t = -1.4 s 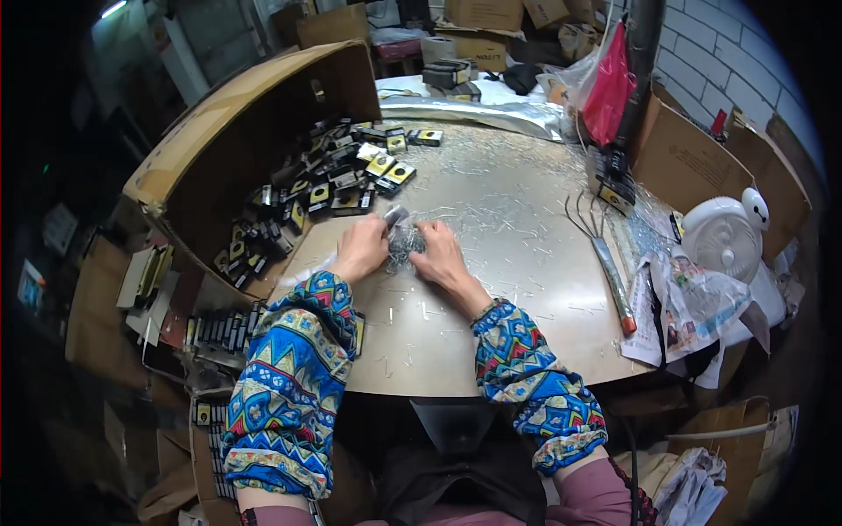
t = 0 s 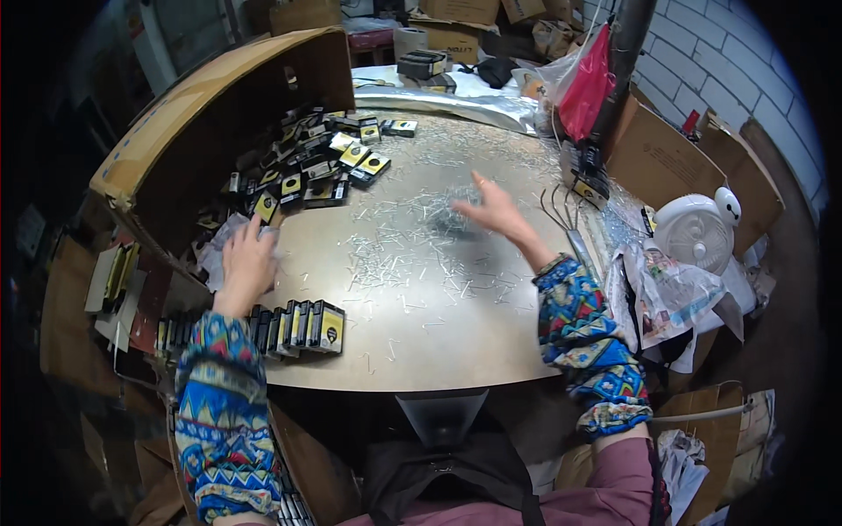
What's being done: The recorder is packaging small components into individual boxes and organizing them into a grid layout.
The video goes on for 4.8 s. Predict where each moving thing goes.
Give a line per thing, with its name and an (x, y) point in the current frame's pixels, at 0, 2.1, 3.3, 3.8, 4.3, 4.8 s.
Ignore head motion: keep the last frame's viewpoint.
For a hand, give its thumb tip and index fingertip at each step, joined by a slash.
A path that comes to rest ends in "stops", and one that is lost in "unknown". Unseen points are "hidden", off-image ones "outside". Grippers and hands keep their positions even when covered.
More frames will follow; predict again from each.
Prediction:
crumpled printed paper wrapper: (226, 247) (248, 259) stops
bunch of silver paper clips: (441, 224) (441, 249) stops
small black and yellow box: hidden hidden (308, 212) (340, 330) (373, 438) (387, 452)
left hand: (270, 262)/(275, 242) (331, 233)/(329, 213) (305, 226)/(292, 218) (341, 318)/(346, 297) (358, 421)/(370, 420) (366, 438)/(376, 429)
right hand: (460, 201)/(471, 172) (490, 144)/(492, 139) (529, 259)/(523, 229) (544, 226)/(541, 207) (532, 217)/(532, 208) (453, 278)/(450, 254)

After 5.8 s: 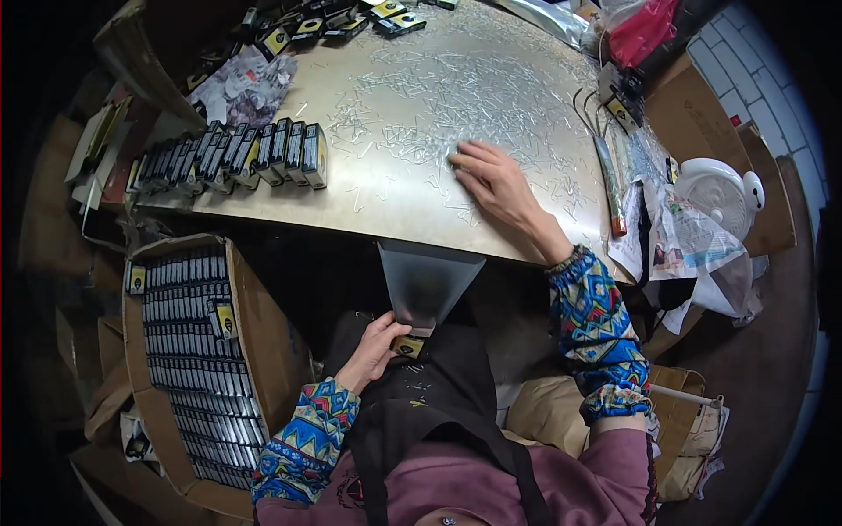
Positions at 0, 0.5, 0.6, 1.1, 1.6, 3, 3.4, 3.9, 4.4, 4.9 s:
bunch of silver paper clips: (454, 125) (457, 166) (456, 166) (428, 235) (465, 92) stops
small black and yellow box: (409, 343) (411, 343) (410, 344) (410, 351) (412, 348) (404, 289) (409, 288) (406, 275) stops
left hand: (408, 330)/(412, 317) (409, 330)/(413, 317) (409, 329)/(413, 317) (408, 335)/(409, 321) (430, 355)/(409, 324) (427, 303)/(387, 257) (434, 296)/(399, 254) (423, 285)/(394, 251) (422, 290)/(400, 252) (418, 283)/(395, 256)
right hand: (462, 175)/(455, 152) (465, 168)/(469, 138) (444, 172)/(464, 134) (425, 277)/(421, 235) (431, 339)/(409, 319) (440, 266)/(439, 246) (421, 289)/(419, 266) (418, 274)/(415, 256) (426, 267)/(420, 256) (418, 276)/(416, 263)

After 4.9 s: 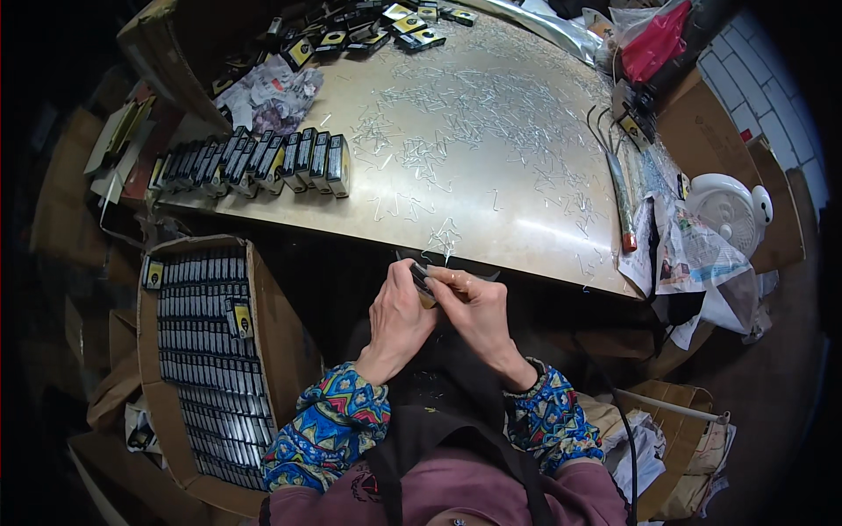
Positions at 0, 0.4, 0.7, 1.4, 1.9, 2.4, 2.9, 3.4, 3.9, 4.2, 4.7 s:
bunch of silver paper clips: (476, 108) (476, 108) (476, 108) (476, 108) (476, 108) (476, 108) (476, 108) (476, 191) (446, 242) (433, 301) (479, 97)
small black and yellow box: (424, 284) (424, 278) (427, 275) (411, 174) (375, 162) stops
small black and yellow box: hidden hidden hidden hidden hidden (372, 63) (413, 101) (361, 187) (418, 352) (422, 357) (419, 349)
left hand: (432, 292)/(411, 265) (433, 279)/(411, 257) (446, 284)/(420, 245) (408, 197)/(396, 168) (339, 74)/(335, 69) (382, 38)/(378, 40) (401, 118)/(387, 94) (353, 156)/(367, 169) (414, 341)/(419, 331) (419, 344)/(421, 331) (430, 360)/(410, 332)
right hand: (433, 285)/(431, 272) (437, 283)/(434, 264) (449, 280)/(443, 261) (454, 236)/(470, 188) (461, 165)/(464, 140) (518, 176)/(521, 150) (488, 203)/(497, 171) (499, 187)/(502, 166) (428, 248)/(442, 216) (464, 296)/(442, 268) (431, 361)/(412, 342)

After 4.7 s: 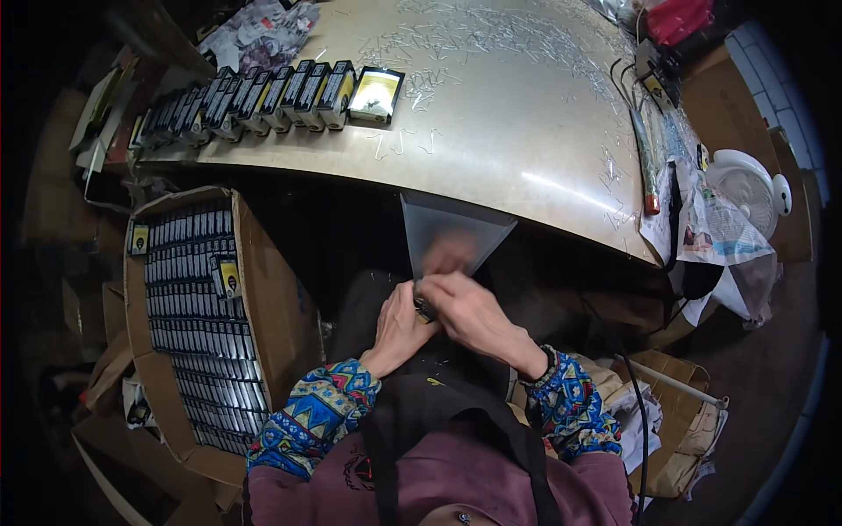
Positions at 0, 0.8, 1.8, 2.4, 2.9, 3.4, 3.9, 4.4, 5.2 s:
small black and yellow box: (424, 305) (432, 259) (436, 246) (454, 251) (442, 222) (443, 233) (443, 232) (415, 221) (352, 79)
left hand: (434, 317)/(414, 286) (441, 282)/(417, 224) (435, 261)/(415, 194) (467, 276)/(443, 206) (466, 252)/(426, 186) (463, 248)/(441, 197) (452, 248)/(433, 203) (436, 228)/(404, 193) (342, 62)/(329, 53)
right hand: (437, 319)/(417, 298) (454, 240)/(459, 206) (493, 208)/(488, 199) (474, 230)/(470, 219) (472, 233)/(467, 220) (460, 238)/(461, 212) (458, 232)/(456, 215) (430, 205)/(427, 192) (414, 102)/(431, 53)

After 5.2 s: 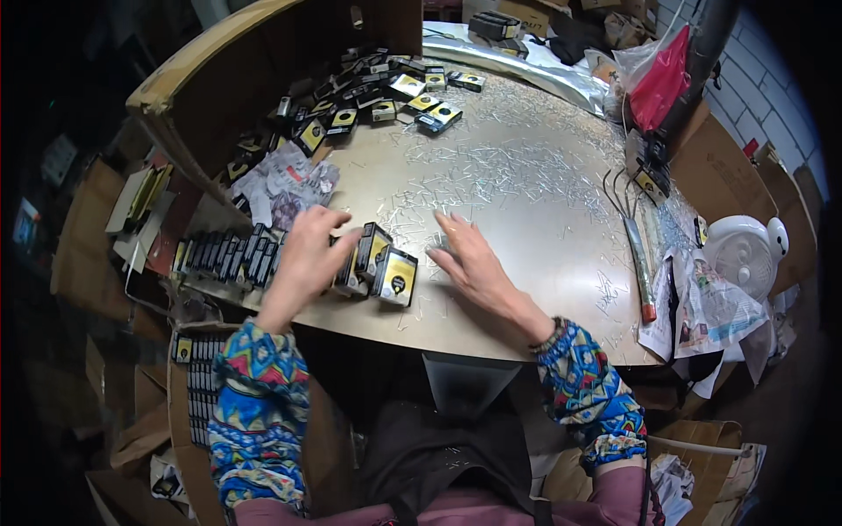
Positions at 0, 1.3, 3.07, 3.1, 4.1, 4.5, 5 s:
small black and yellow box: (441, 117) (457, 178) (447, 426) (447, 426) (437, 410) (445, 397) (447, 392)
left hand: (361, 232)/(349, 219) (458, 181)/(453, 144) (467, 434)/(438, 407) (466, 434)/(438, 406) (459, 416)/(420, 370) (465, 407)/(431, 355) (468, 396)/(431, 347)
right hand: (427, 264)/(437, 213) (554, 284)/(564, 251) (466, 429)/(449, 405) (467, 432)/(450, 409) (451, 416)/(449, 395) (471, 400)/(469, 387) (457, 396)/(451, 374)

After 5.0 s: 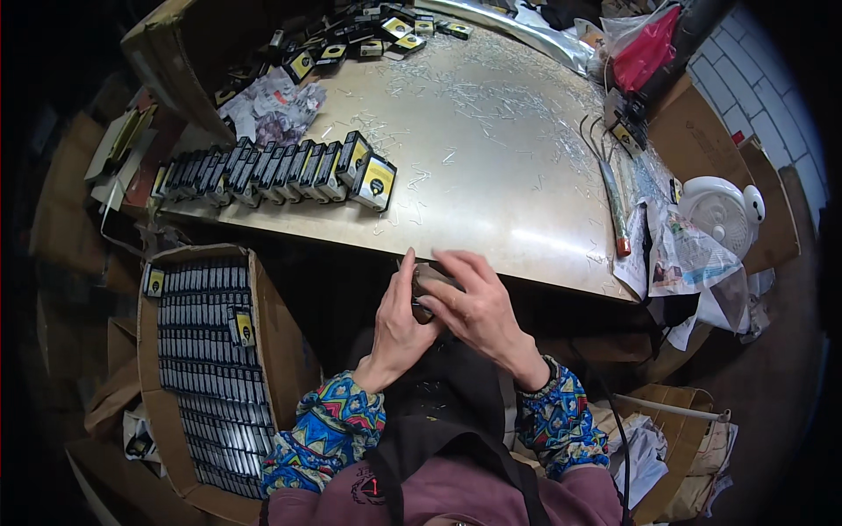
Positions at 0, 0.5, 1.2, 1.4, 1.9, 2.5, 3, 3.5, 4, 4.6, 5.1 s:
small black and yellow box: (424, 296) (449, 270) (436, 284) (441, 289) (443, 291) (430, 281) (435, 288) (439, 293) (439, 285) (437, 287) (431, 288)
left hand: (443, 308)/(408, 250) (448, 310)/(417, 242) (451, 304)/(426, 257) (445, 312)/(429, 262) (444, 314)/(432, 251) (446, 303)/(419, 261) (452, 312)/(428, 259) (452, 317)/(431, 260) (454, 298)/(432, 247) (445, 298)/(426, 261) (445, 300)/(424, 272)
right hand: (434, 302)/(428, 274) (475, 264)/(471, 251) (448, 285)/(449, 268) (457, 267)/(458, 260) (467, 271)/(464, 259) (468, 276)/(465, 255) (458, 277)/(461, 242) (465, 261)/(474, 232) (453, 287)/(456, 267) (449, 281)/(449, 270) (441, 302)/(444, 287)

